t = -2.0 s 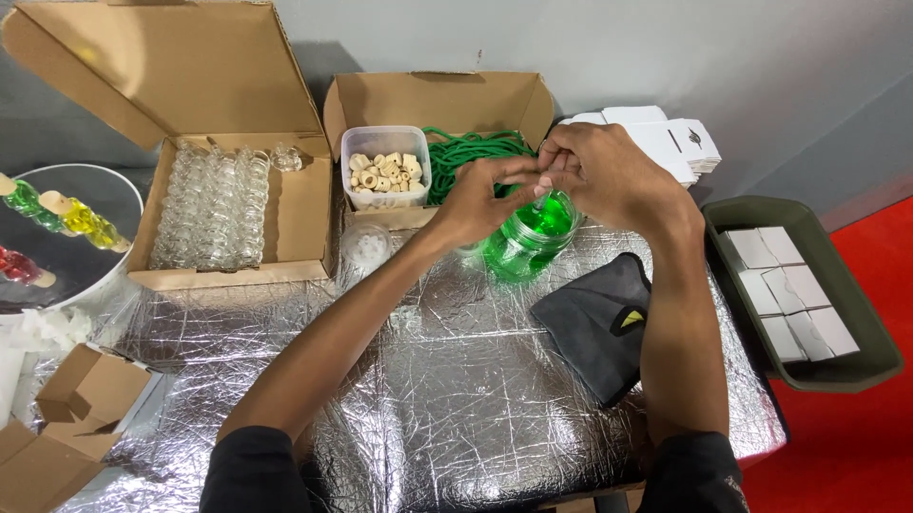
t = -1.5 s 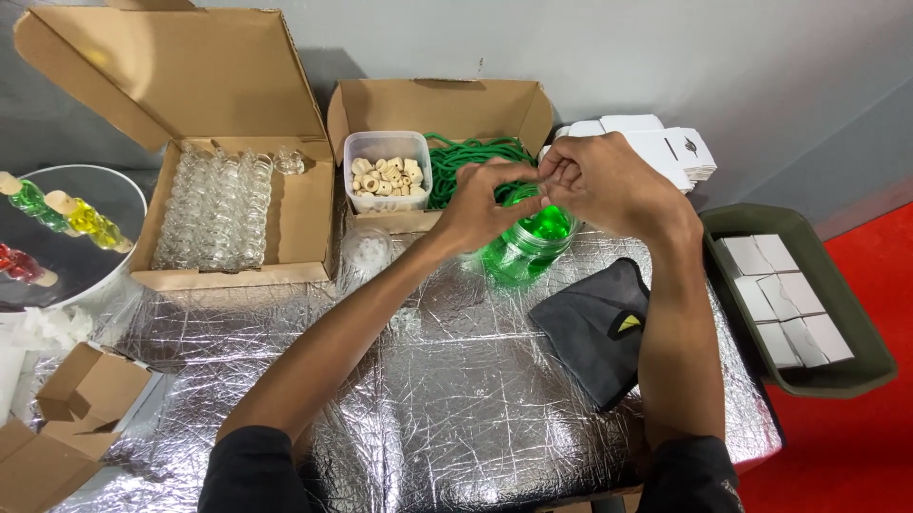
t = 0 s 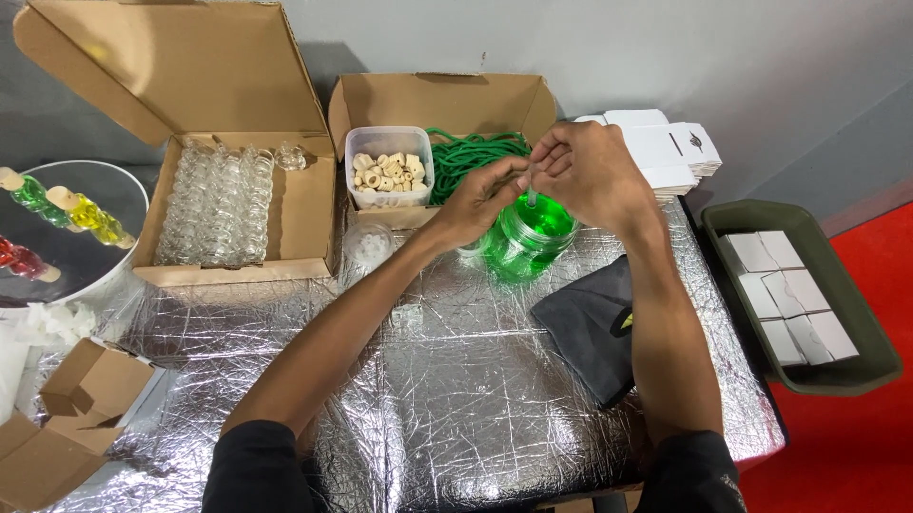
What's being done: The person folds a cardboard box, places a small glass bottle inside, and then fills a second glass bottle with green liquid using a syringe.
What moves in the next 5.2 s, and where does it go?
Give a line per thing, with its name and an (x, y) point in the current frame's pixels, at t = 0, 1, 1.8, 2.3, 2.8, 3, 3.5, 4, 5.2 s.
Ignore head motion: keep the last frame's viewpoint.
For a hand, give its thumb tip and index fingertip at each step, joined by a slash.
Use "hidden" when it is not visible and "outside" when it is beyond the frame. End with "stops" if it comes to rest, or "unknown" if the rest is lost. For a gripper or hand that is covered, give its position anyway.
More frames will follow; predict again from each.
clear plastic syringe: (531, 187) (534, 181) (534, 181) (536, 180) (538, 178) (538, 179) (539, 177) (540, 176) (544, 171)
left hand: (527, 181)/(545, 167) (542, 183)/(543, 165) stops
right hand: (532, 184)/(534, 169) (546, 177)/(543, 167) (553, 175)/(547, 164) (555, 169)/(550, 161) (555, 165)/(552, 156) (555, 163)/(553, 151) (555, 154)/(553, 144) (560, 151)/(558, 135) (564, 131)/(567, 121)

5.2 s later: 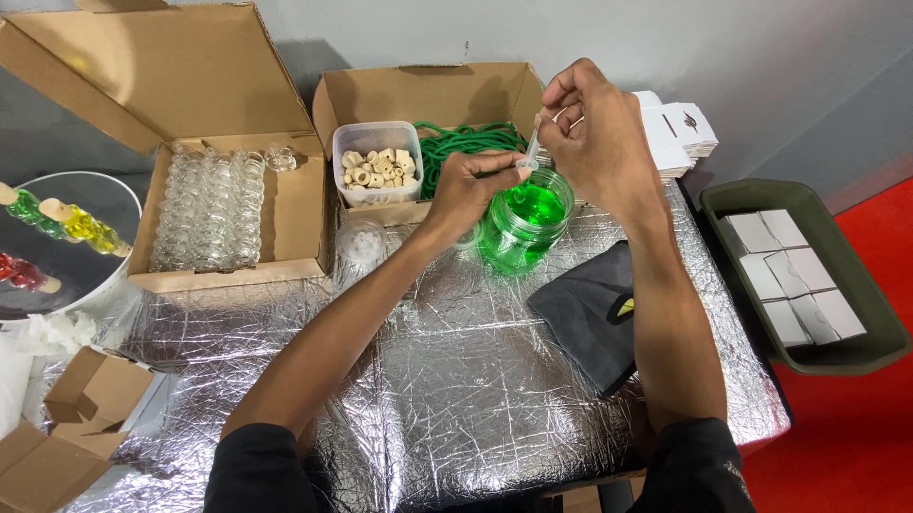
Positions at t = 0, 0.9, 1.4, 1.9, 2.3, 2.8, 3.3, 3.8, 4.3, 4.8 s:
clear plastic syringe: (528, 161) (529, 161) (528, 164) (527, 164) (525, 164) (549, 147) (553, 145) (568, 141) (560, 144) (552, 141)
left hand: (530, 173)/(529, 153) (540, 181)/(541, 171) (539, 182)/(516, 205) (540, 180)/(508, 208) (541, 183)/(542, 164) (539, 183)/(538, 159) (530, 152)/(522, 134) (416, 203)/(421, 193) (386, 358)/(389, 311) (399, 330)/(402, 303)
right hand: (544, 119)/(546, 108) (552, 119)/(541, 110) (541, 125)/(530, 118) (532, 140)/(530, 124) (534, 168)/(526, 152) (555, 132)/(559, 137) (557, 127)/(562, 126) (572, 116)/(577, 119) (557, 102)/(567, 119) (569, 95)/(551, 134)

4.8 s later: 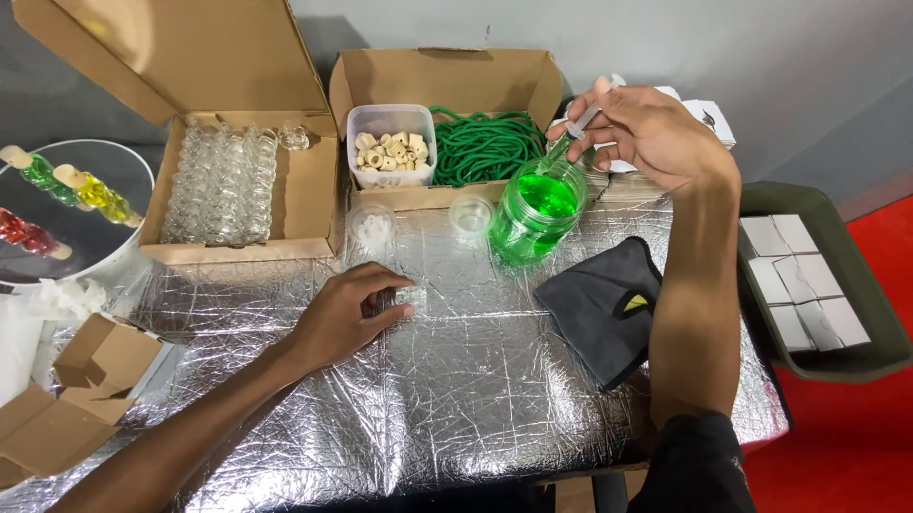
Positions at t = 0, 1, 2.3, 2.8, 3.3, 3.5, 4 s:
clear plastic syringe: (573, 130) (573, 126) (499, 183) (497, 185) (490, 191) (488, 192) (483, 195)
small clear glass bottle: (409, 299) (457, 262) (463, 270) stops
left hand: (408, 313)/(411, 286) (465, 274)/(459, 268) (458, 286)/(467, 262) stops
right hand: (595, 83)/(572, 122) (622, 44)/(566, 109) (534, 85)/(491, 168) (525, 87)/(486, 171) (511, 94)/(479, 176) (509, 97)/(477, 178) (501, 101)/(472, 182)

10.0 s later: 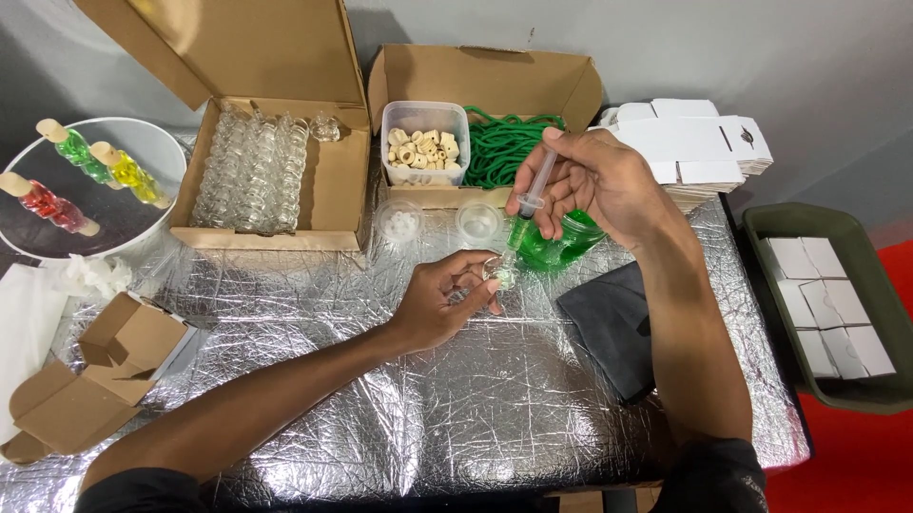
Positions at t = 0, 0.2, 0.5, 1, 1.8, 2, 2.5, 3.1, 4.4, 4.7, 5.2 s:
right hand: (554, 131)/(516, 192) (552, 130)/(518, 191) (551, 131)/(517, 191) (548, 133)/(515, 190) (542, 134)/(515, 192) (541, 135)/(514, 195) (540, 135)/(513, 195) (537, 137)/(511, 197) (536, 145)/(504, 158) (534, 147)/(502, 165) (532, 147)/(502, 167)

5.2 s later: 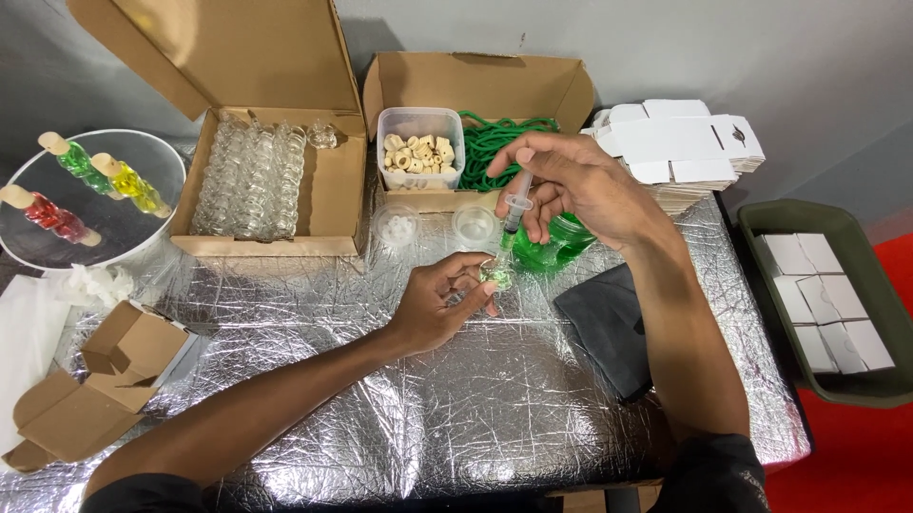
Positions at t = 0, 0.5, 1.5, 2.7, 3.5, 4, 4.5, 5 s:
right hand: (522, 150)/(494, 170) (521, 150)/(493, 168) (520, 154)/(490, 171) (517, 159)/(490, 178) (514, 165)/(491, 180) stops

